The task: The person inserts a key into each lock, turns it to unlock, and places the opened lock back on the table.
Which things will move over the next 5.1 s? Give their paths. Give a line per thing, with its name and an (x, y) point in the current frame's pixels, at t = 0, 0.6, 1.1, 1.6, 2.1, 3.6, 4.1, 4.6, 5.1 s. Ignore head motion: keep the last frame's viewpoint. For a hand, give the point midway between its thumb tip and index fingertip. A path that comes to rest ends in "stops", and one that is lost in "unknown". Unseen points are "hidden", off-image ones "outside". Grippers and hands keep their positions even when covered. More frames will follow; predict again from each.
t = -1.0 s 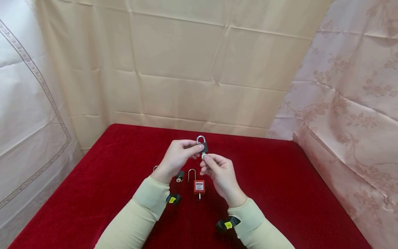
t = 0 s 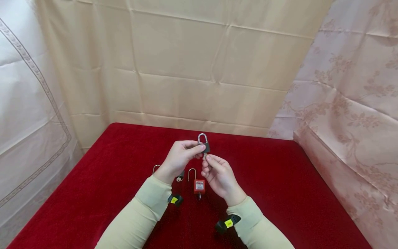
black padlock with silver key: (205, 147) (204, 147) (204, 147) (204, 147) (205, 148) (213, 161) (215, 164) stops
left hand: (206, 147) (205, 147) (204, 147) (205, 148) (205, 148) (213, 161) (216, 165) stops
right hand: (206, 158) (206, 158) (204, 159) (204, 160) (206, 160) (226, 146) (221, 150) (218, 154) (218, 155)

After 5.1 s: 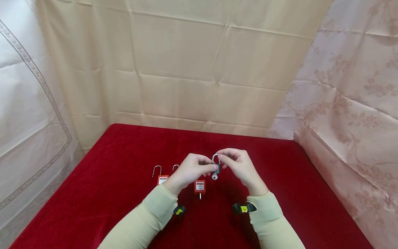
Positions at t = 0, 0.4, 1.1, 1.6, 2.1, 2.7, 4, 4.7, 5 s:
right hand: (218, 156) (219, 156) (221, 156) (223, 157) (222, 154) (226, 149) (218, 156) (220, 155) (221, 156)

